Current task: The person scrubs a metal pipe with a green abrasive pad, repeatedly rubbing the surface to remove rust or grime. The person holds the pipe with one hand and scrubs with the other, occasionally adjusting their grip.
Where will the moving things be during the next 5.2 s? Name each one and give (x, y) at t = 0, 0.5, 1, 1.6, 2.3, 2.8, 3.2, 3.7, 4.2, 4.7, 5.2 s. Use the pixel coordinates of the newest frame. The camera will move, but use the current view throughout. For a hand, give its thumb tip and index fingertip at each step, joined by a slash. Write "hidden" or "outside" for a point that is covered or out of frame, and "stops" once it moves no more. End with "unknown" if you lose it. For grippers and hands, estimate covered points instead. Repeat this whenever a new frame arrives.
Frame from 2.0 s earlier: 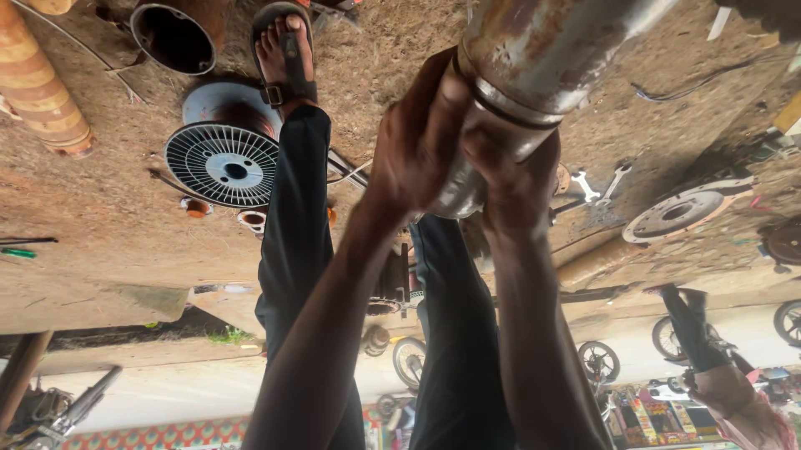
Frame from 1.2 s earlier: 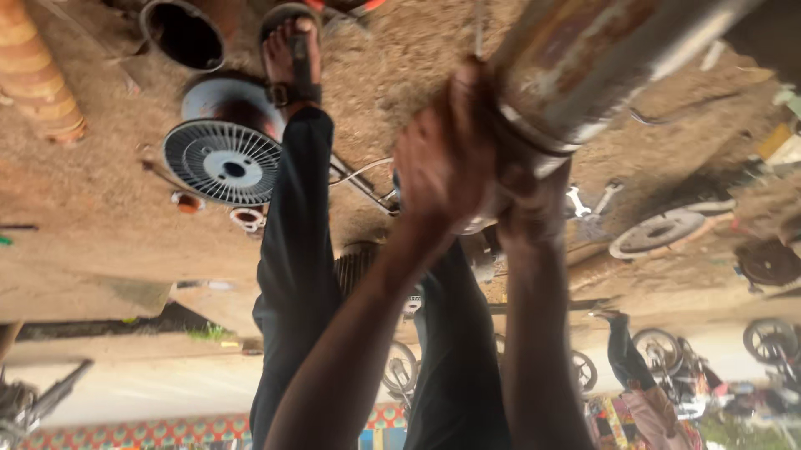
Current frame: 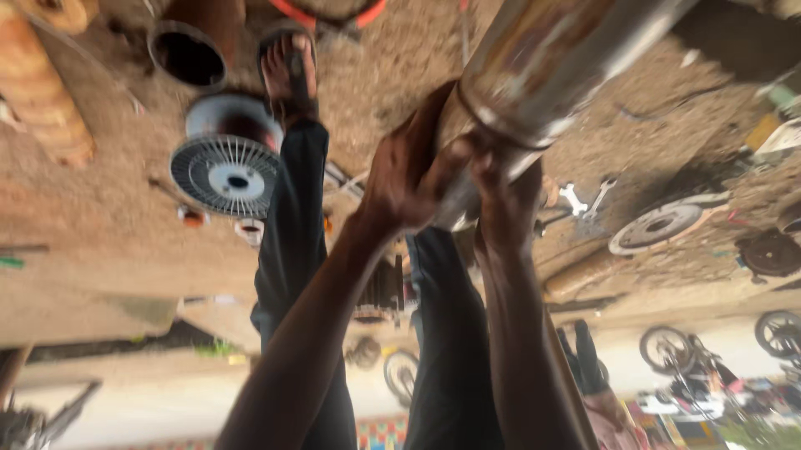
rusty steel pipe: (538, 81) (556, 90) (525, 97) (529, 102) (533, 91) (549, 74) (571, 69) (556, 62) (522, 89) (533, 85) (503, 115)
left hand: (458, 139)/(450, 78) (541, 197)/(453, 90) (465, 131)/(431, 83) (474, 177)/(449, 104) (483, 185)/(434, 102) (427, 118)/(427, 130) (476, 93)/(463, 73) (460, 105)/(458, 89) (458, 142)/(437, 108) (464, 105)/(438, 60) (443, 103)/(440, 71)
right hand: (483, 157)/(491, 128) (542, 180)/(485, 127) (500, 187)/(480, 134) (479, 191)/(488, 136) (517, 190)/(499, 111) (476, 181)/(545, 128) (501, 166)/(536, 120) (513, 169)/(477, 73) (520, 185)/(457, 118) (532, 161)/(484, 89) (465, 164)/(506, 117)

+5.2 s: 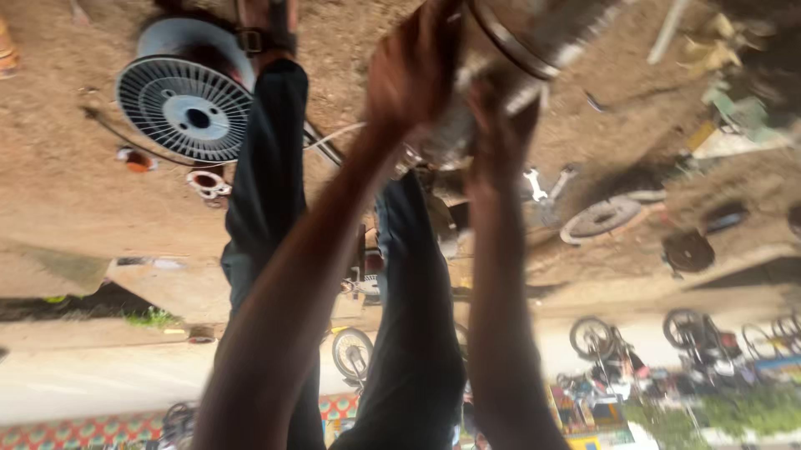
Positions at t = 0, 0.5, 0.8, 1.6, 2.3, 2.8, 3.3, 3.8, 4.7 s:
rusty steel pipe: (519, 44) (530, 46) (570, 29) (529, 32) (530, 36) (510, 18) outside outside outside
left hand: (459, 22)/outside (487, 46)/outside (517, 41)/(488, 3) (400, 58)/(444, 85) (388, 149)/(424, 154) (444, 128)/(390, 48) (481, 32)/outside (521, 90)/outside (472, 48)/(462, 17)
right hand: (475, 92)/(520, 51) (478, 102)/(532, 48) (547, 107)/(501, 35) (529, 99)/(521, 60) (555, 113)/(501, 34) (563, 94)/(476, 33) (518, 91)/(516, 21) (542, 80)/(475, 22) (496, 98)/(508, 48)

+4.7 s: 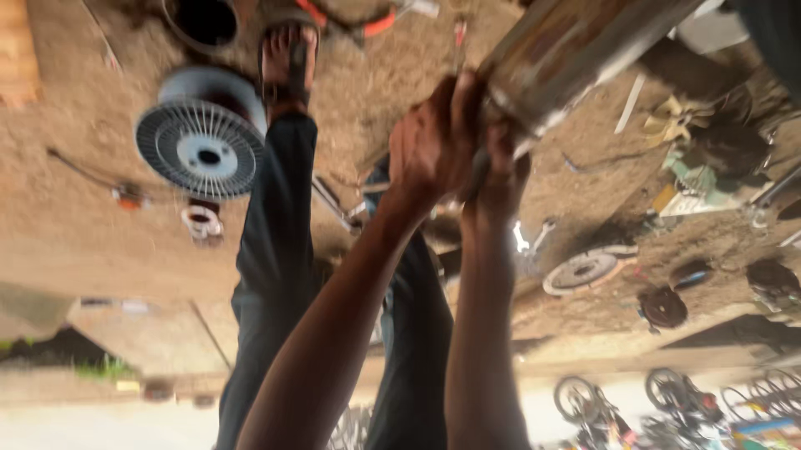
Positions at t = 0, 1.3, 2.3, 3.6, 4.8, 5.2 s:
rusty steel pipe: (557, 56) (534, 66) (533, 82) (495, 85) (536, 37) (518, 54)
hammer: hidden hidden hidden (557, 222) (591, 177) (536, 239)
left hand: (476, 97)/(466, 73) (465, 69)/(471, 79) (466, 113)/(482, 94) (445, 73)/(473, 92) (475, 99)/(460, 54) (465, 165)/(430, 63)
right hand: (495, 137)/(499, 100) (505, 141)/(500, 137) (492, 105)/(493, 117) (547, 256)/(523, 248) (573, 238)/(573, 237) (532, 249)/(524, 253)

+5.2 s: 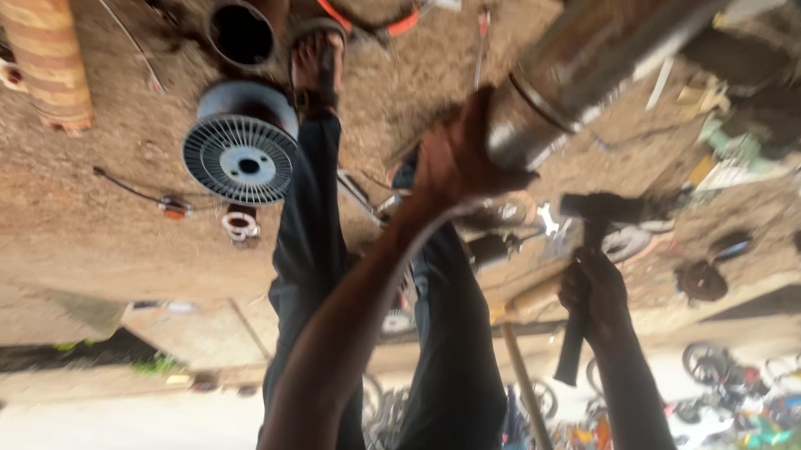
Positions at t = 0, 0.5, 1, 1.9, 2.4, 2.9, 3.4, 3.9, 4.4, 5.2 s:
rusty steel pipe: (576, 75) (546, 83) (532, 75) (542, 98) (573, 98) (591, 53) (550, 95) (507, 115) (537, 99) (539, 87)
hammer: (591, 244) (603, 163) (626, 179) outside (526, 106) (510, 130) (589, 251) (579, 166) hidden hidden
left hand: (525, 178)/(489, 87) (527, 171)/(490, 90) (490, 156)/(458, 107) (493, 186)/(475, 133) (512, 183)/(492, 133) (503, 189)/(485, 139) (477, 213)/(452, 148) (481, 199)/(464, 124) (522, 191)/(471, 96) (505, 181)/(479, 100)
right hand: (587, 253)/(578, 257) (613, 149)/(601, 169) (611, 180)/(619, 194) (461, 62)/outside (529, 140)/(503, 68) (512, 186)/(503, 122) (576, 283)/(586, 239) (525, 141)/(532, 123) (513, 128)/(522, 111) (521, 133)/(495, 109)

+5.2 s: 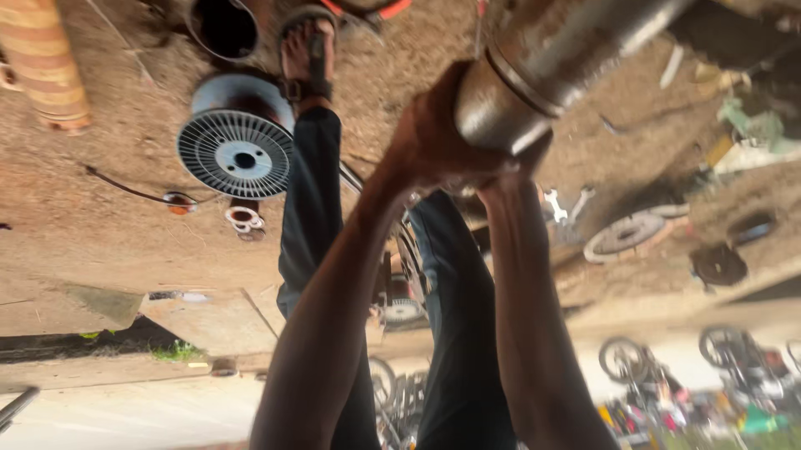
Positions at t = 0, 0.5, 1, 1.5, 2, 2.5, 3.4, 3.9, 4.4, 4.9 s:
rusty steel pipe: (557, 56) (557, 74) (553, 58) (544, 77) (532, 88) (531, 71) (532, 62) (531, 46) outside outside
left hand: (510, 166)/(484, 69) (533, 159)/(465, 63) (518, 143)/(470, 58) (525, 155)/(474, 52) (430, 155)/(440, 155) (428, 181)/(430, 160) (463, 161)/(457, 134) (448, 115)/(443, 113) (441, 82)/(406, 43) (494, 73)/(444, 38)
right hand: (533, 112)/(505, 84) (540, 104)/(491, 74) (533, 95)/(487, 74) (523, 94)/(477, 74) (497, 131)/(465, 122) (504, 127)/(474, 110) (543, 113)/(514, 108) (561, 81)/(539, 84) (553, 82)/(508, 67) (530, 79)/(477, 67)

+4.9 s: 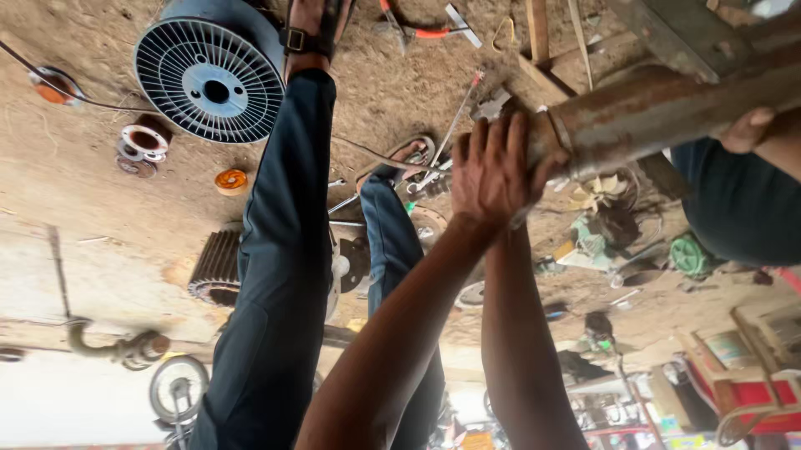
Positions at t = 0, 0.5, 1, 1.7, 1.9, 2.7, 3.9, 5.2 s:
rusty steel pipe: (632, 122) (623, 134) (617, 134) (616, 139) (617, 151) (597, 132) (556, 153) (564, 147)
left hand: (558, 149)/(516, 104) (541, 147)/(510, 116) (539, 132)/(505, 139) (537, 181)/(517, 125) (559, 158)/(532, 110) (518, 124)/(499, 146) (523, 139)/(506, 117) (539, 144)/(535, 110)
right hand: (537, 158)/(503, 131) (539, 146)/(508, 117) (533, 159)/(528, 127) (529, 176)/(504, 141) (525, 161)/(504, 126) (535, 154)/(516, 122) (527, 186)/(509, 142) (531, 189)/(509, 161)

